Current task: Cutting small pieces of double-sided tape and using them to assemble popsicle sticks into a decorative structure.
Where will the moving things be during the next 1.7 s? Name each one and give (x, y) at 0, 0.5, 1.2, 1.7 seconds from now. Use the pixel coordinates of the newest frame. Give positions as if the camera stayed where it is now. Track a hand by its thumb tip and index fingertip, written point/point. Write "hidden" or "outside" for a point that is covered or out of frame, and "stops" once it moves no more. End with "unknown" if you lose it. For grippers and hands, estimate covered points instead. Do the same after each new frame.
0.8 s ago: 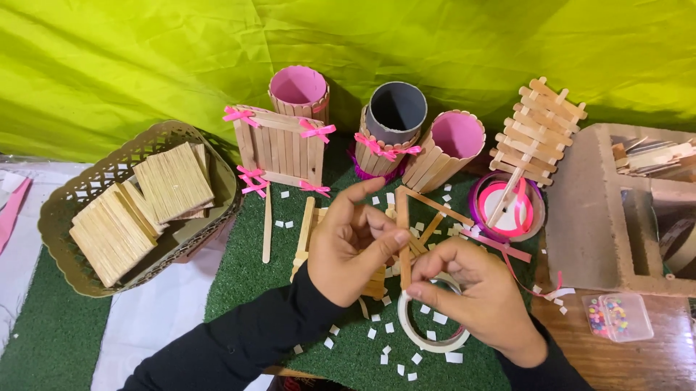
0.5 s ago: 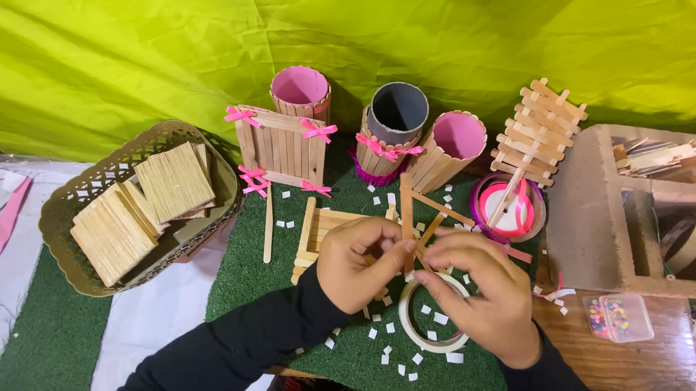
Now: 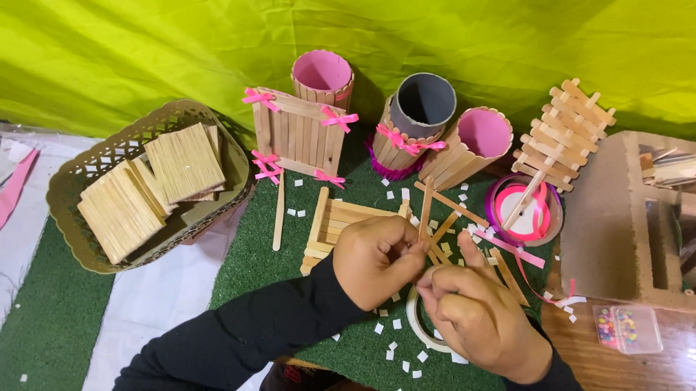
left hand: (421, 248)/(411, 257) (422, 252)/(414, 263) (426, 258)/(417, 269) (429, 258)/(423, 267)
right hand: (424, 288)/(450, 305) (418, 300)/(424, 305) (428, 286)/(429, 289) (428, 287)/(433, 294)

